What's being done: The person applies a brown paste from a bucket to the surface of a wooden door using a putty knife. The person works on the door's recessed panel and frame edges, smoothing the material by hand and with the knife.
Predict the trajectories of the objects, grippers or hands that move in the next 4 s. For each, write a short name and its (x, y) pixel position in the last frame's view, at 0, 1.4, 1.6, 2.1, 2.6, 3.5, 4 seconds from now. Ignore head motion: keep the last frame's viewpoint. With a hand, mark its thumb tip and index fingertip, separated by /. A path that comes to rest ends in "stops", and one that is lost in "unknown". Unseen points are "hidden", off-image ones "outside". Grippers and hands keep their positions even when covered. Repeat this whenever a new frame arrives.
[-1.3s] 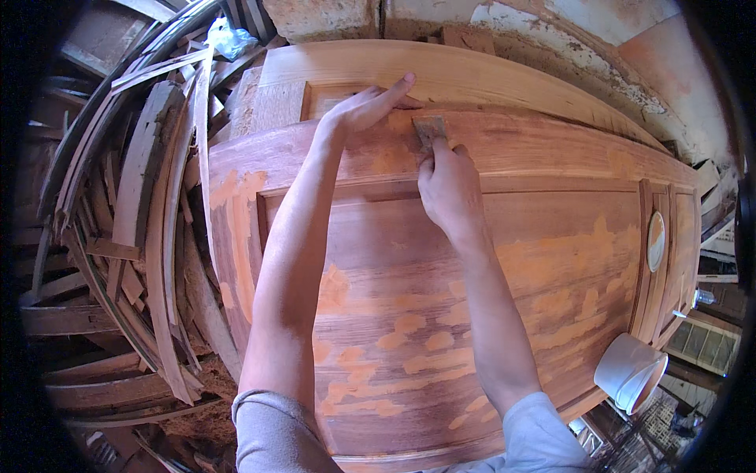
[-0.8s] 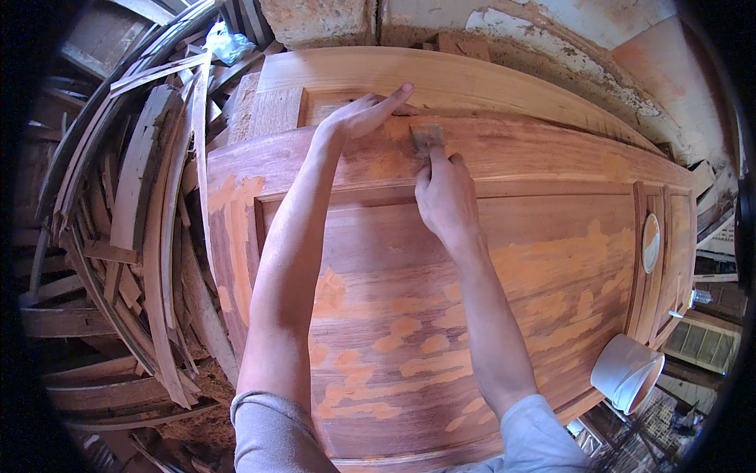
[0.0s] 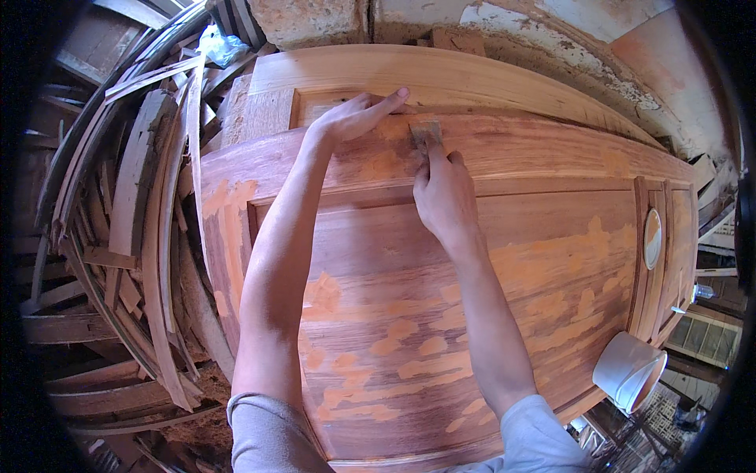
putty knife: (430, 145) (406, 147) (405, 141) (402, 143) (396, 147) (379, 136) (392, 156)
left hand: (408, 92)/(390, 107) (394, 84)/(386, 112) (396, 81)/(394, 107) (392, 79)/(382, 110) (385, 80)/(378, 113) (380, 71)/(378, 109) (377, 69)/(384, 108)
right hand: (427, 163)/(433, 137) (403, 172)/(410, 142) (401, 166)/(408, 137) (396, 168)/(403, 138) (391, 171)/(399, 140) (370, 159)/(375, 154) (384, 182)/(391, 160)

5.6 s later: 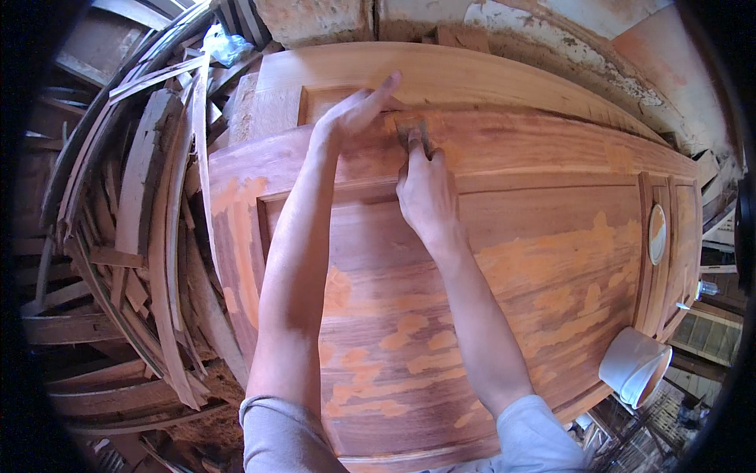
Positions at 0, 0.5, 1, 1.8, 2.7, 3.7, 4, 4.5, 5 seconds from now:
putty knife: (415, 141) (432, 143) (532, 299) (537, 401) (545, 404) (582, 425) (577, 428) (617, 385) (632, 350)
left hand: (398, 73)/(399, 101) (408, 78)/(401, 103) (399, 82)/(379, 105) (369, 264)/(363, 272) (463, 442)/(457, 441) (485, 446)/(480, 439) (490, 435)/(481, 424) (551, 406)/(539, 395) (624, 397)/(612, 381)
right hand: (410, 161)/(417, 139) (426, 165)/(432, 147) (527, 320)/(536, 286) (534, 405)/(536, 394) (546, 408)/(544, 404) (582, 427)/(583, 421) (572, 431)/(573, 427) (636, 367)/(627, 369) (634, 340)/(623, 337)

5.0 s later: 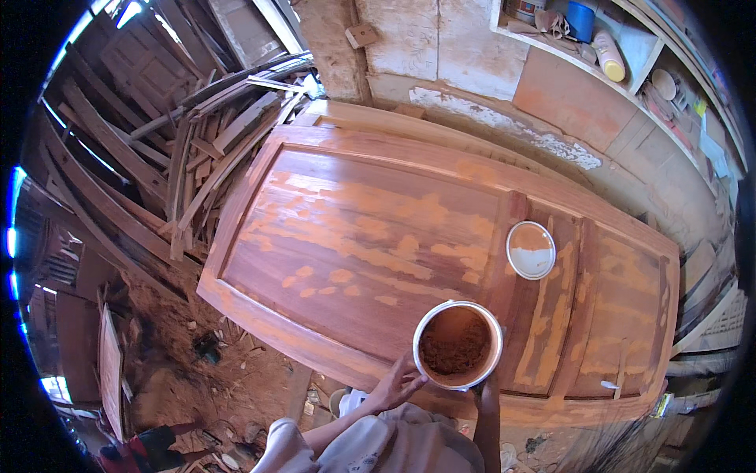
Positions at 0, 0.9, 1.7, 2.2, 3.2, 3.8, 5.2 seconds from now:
putty knife: (473, 355) (510, 270) (458, 287) (465, 291) (486, 279) (507, 315) (370, 188)
left hand: (427, 380)/(416, 346) (429, 354)/(413, 323) (332, 338)/(312, 329) (336, 337)/(315, 329) (338, 335)/(323, 325) (338, 334)/(324, 324) (320, 211)/(311, 192)
right hand: (495, 365)/(484, 359) (502, 288)/(504, 281) (467, 303)/(465, 291) (474, 307)/(471, 302) (499, 287)/(497, 288) (501, 322)/(505, 318) (372, 176)/(382, 171)

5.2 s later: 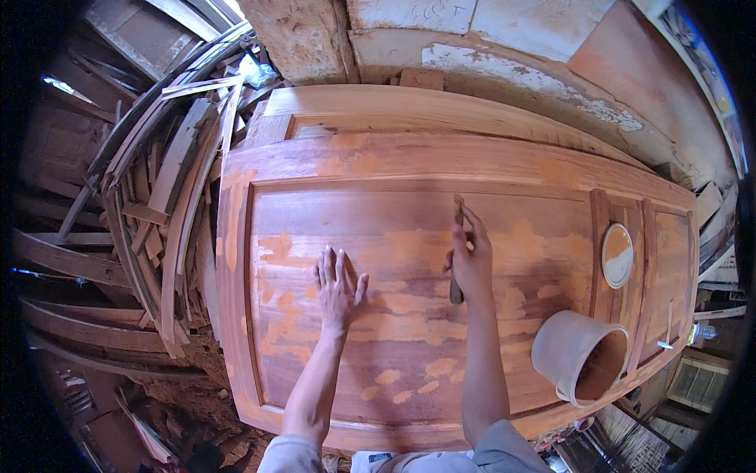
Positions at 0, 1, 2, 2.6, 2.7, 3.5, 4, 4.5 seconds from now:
putty knife: (458, 242) (430, 159) (465, 162) (419, 139) (420, 139) (498, 169) (437, 155) (452, 147)
right hand: (459, 224)/(464, 206) (427, 154)/(430, 151) (461, 160)/(467, 147) (423, 139)/(417, 135) (425, 140)/(421, 139) (484, 157)/(487, 147) (436, 157)/(440, 147) (453, 149)/(453, 143)

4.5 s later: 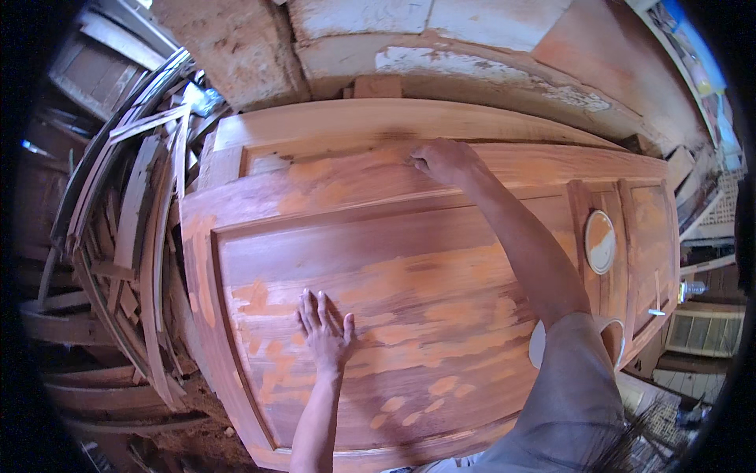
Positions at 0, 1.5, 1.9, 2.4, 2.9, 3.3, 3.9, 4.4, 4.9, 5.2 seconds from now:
putty knife: (416, 162) (458, 170) (476, 167) (474, 152) (464, 148) (500, 148) (514, 185) (502, 205) (642, 361) (636, 283)
right hand: (417, 165)/(416, 157) (458, 167)/(457, 157) (476, 164)/(472, 156) (474, 158)/(467, 149) (471, 157)/(462, 153) (499, 157)/(496, 148) (509, 169)/(516, 155) (500, 182)/(492, 168) (653, 346)/(645, 333) (642, 269)/(637, 257)

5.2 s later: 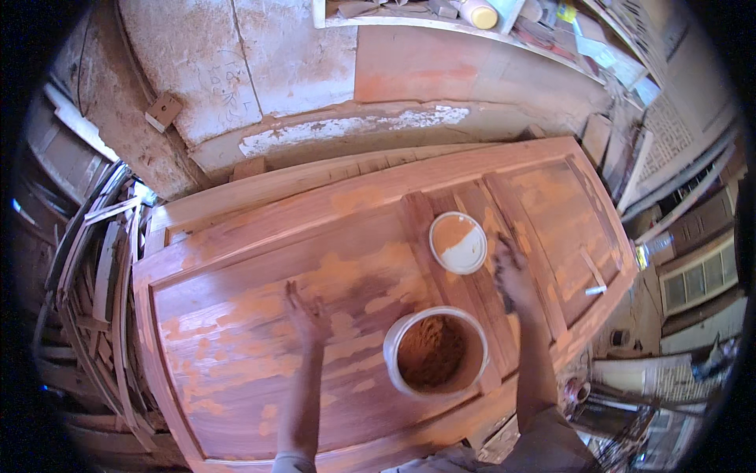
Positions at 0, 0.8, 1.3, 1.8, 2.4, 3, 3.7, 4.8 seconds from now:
putty knife: (503, 266) (423, 177) (437, 164) (457, 180) (453, 174) (559, 306) (524, 425) hidden
left hand: (313, 299)/(289, 287) (339, 293)/(314, 279) (342, 290)/(315, 278) (341, 292)/(313, 280) (342, 296)/(313, 285) (321, 291)/(302, 276) unknown
right hand: (500, 249)/(497, 239) (428, 180)/(425, 177) (442, 168)/(437, 166) (453, 165)/(448, 168) (453, 160)/(443, 163) (564, 294)/(555, 301) (520, 419)/(516, 425) (537, 447)/(541, 445)

